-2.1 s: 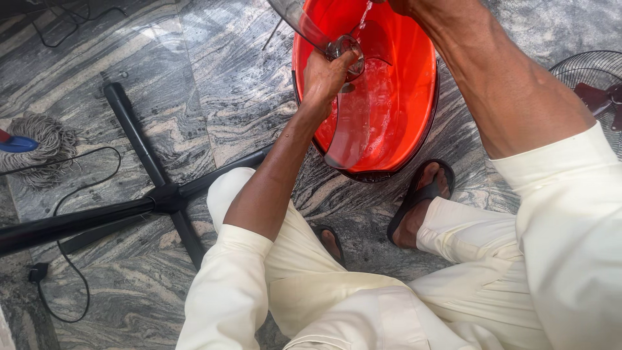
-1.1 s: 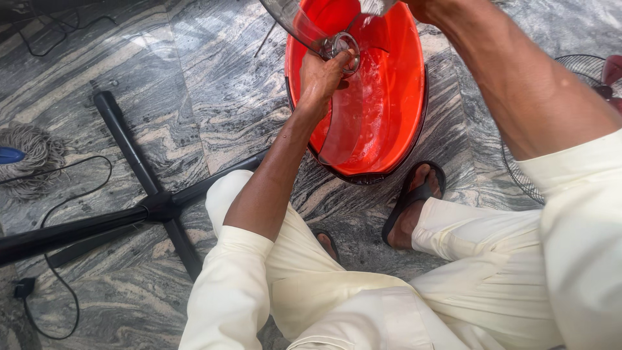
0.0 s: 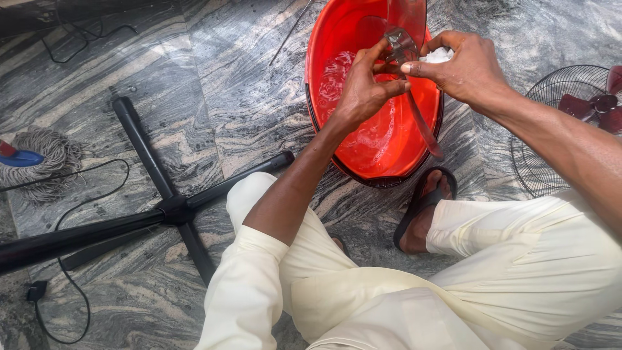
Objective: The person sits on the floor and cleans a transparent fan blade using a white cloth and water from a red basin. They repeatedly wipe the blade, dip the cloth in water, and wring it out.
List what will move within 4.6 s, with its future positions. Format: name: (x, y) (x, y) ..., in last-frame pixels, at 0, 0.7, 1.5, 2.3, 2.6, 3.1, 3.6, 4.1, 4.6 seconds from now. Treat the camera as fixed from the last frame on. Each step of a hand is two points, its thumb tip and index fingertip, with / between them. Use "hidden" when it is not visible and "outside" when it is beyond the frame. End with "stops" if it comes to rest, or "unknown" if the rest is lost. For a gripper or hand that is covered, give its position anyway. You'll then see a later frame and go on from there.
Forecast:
transparent fan blade: (400, 46) (420, 29) (381, 41) (380, 46) (382, 47) (387, 42) stops
white cloth: (437, 57) (454, 68) (438, 77) (437, 81) (436, 83) (436, 81) (437, 49) (473, 38) (454, 46)
left hand: (409, 86)/(385, 39) (389, 51)/(391, 63) (373, 67)/(364, 55) (374, 75)/(366, 57) (376, 77)/(365, 67) (407, 63)/(402, 58) (449, 53)/(445, 37) (464, 61)/(453, 43) (462, 64)/(434, 37)
right hand: (408, 73)/(425, 55) (439, 37)/(438, 43) (414, 88)/(423, 85) (415, 94)/(424, 87) (414, 96)/(424, 85) (432, 72)/(438, 62) (456, 48)/(458, 56) (498, 25)/(492, 21) (470, 50)/(464, 28)

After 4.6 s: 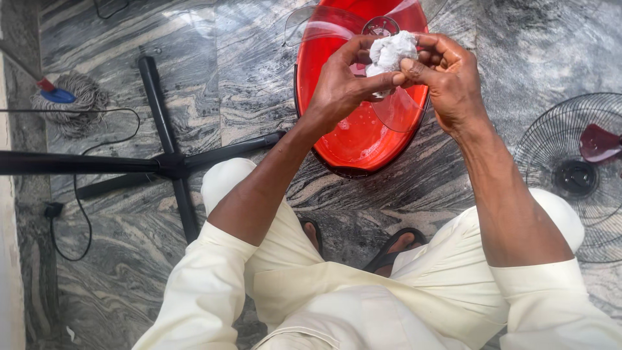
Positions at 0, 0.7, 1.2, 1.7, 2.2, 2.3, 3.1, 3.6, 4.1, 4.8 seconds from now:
white cloth: (392, 56) (395, 66) (416, 39) (388, 54) (397, 34) (391, 28) (373, 23) (395, 28) (412, 12) (379, 44)
left hand: (393, 77)/(380, 44) (393, 62)/(380, 52) (381, 57)/(376, 53) (382, 65)/(377, 50) (338, 28)/(335, 20) (336, 23)/(332, 17) (308, 8)/outside (325, 18)/(320, 1) outside (373, 47)/(369, 25)
right hand: (402, 64)/(404, 39) (411, 65)/(412, 32) (453, 37)/(442, 25) (400, 55)/(411, 44) (444, 12)/(453, 18) (441, 19)/(453, 12) (425, 44)/(441, 2) (488, 11)/(494, 0) outside/(579, 15) (398, 41)/(407, 15)

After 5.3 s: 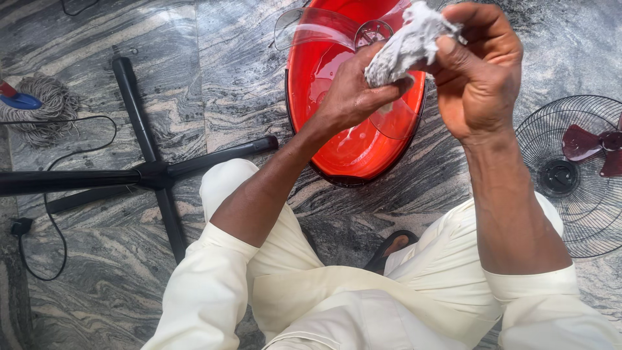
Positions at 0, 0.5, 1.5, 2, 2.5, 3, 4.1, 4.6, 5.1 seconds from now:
white cloth: (410, 44) (365, 40) (356, 49) (370, 103) (373, 62) (354, 78) (352, 85) (360, 79) (358, 105)
left hand: (412, 85)/(404, 49) (371, 45)/(347, 0) (380, 65)/(375, 67) (376, 119)/(362, 131) (379, 85)/(360, 58) (372, 85)/(366, 94) (347, 86)/(341, 90) (365, 89)/(345, 72) (387, 117)/(355, 122)
right hand: (453, 36)/(460, 19) (405, 61)/(411, 38) (385, 77)/(382, 74) (386, 96)/(374, 66) (372, 51)/(384, 51) (374, 81)/(361, 64) (372, 93)/(376, 93) (366, 95)/(367, 81) (370, 90)/(361, 78)

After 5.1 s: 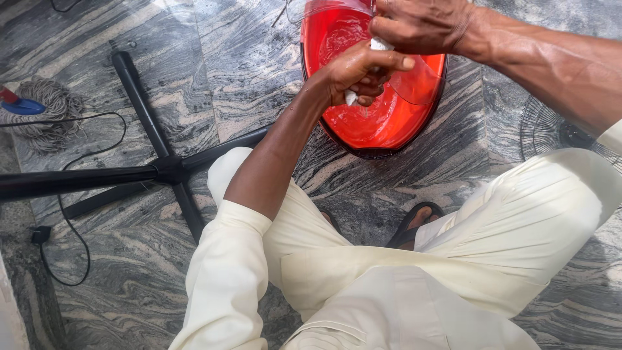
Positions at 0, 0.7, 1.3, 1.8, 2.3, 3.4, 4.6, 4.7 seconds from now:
white cloth: (372, 56) (376, 39) (375, 35) (377, 29) (395, 39) (390, 49) (397, 35) (395, 36)
left hand: (404, 65)/(371, 74) (373, 31)/(362, 33) (366, 42)/(368, 27) (397, 38)/(382, 48) (397, 46)/(390, 52) (385, 45)/(376, 39) (400, 43)/(390, 56) (395, 43)/(389, 54)
right hand: (383, 41)/(374, 28) (385, 52)/(385, 40) (393, 53)/(396, 43) (413, 51)/(419, 44) (402, 54)/(410, 49) (410, 61)/(417, 66) (414, 35)/(420, 29) (415, 38)/(424, 32)

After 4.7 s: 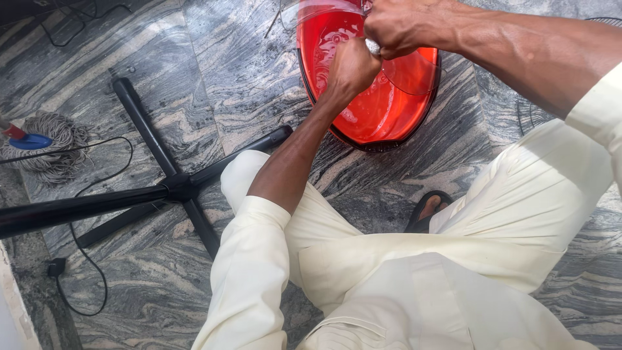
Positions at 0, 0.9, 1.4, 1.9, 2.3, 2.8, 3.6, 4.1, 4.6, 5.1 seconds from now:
transparent fan blade: (379, 6) (379, 6) (379, 6) (379, 6) (379, 6) (379, 6) (379, 6) (376, 11) outside outside
white cloth: (371, 46) (352, 20) (405, 11) outside (460, 16) (466, 22) outside outside outside outside
left hand: (373, 52)/(368, 63) (351, 42)/(342, 42) (369, 40)/(361, 40) (449, 19)/outside (450, 12)/outside (443, 18)/(433, 15) (398, 15)/outside (394, 24)/outside outside (388, 8)/outside

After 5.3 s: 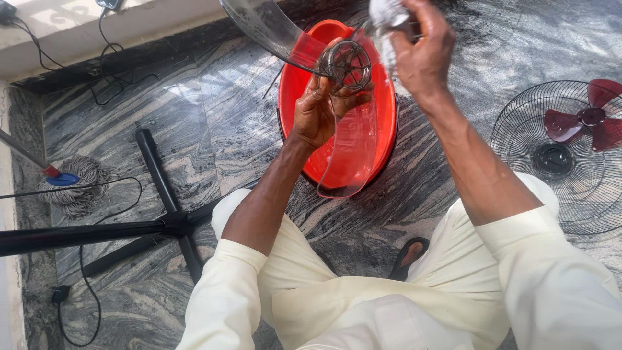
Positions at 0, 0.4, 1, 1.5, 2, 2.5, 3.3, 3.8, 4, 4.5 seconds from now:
transparent fan blade: (346, 66) (342, 69) (333, 60) (346, 69) (331, 64) (346, 76) (319, 45) (303, 48) (318, 48) (343, 57)
white cloth: (388, 24) (368, 36) (376, 52) (366, 57) (323, 81) (328, 61) (349, 73) (360, 88) (343, 88) (377, 57)
left hand: (321, 80)/(334, 50) (316, 86)/(326, 52) (328, 87)/(315, 41) (341, 93)/(336, 53) (345, 91)/(331, 54) (363, 100)/(358, 83) (322, 70)/(280, 23) (301, 58)/(279, 22) (305, 59)/(288, 27) (329, 81)/(319, 39)
right hand: (399, 30)/(400, 7) (388, 43)/(391, 25) (390, 51)/(391, 39) (368, 51)/(355, 40) (352, 86)/(326, 65) (341, 80)/(328, 57) (381, 71)/(355, 60) (386, 80)/(360, 78) (374, 89)/(347, 87) (391, 41)/(381, 44)

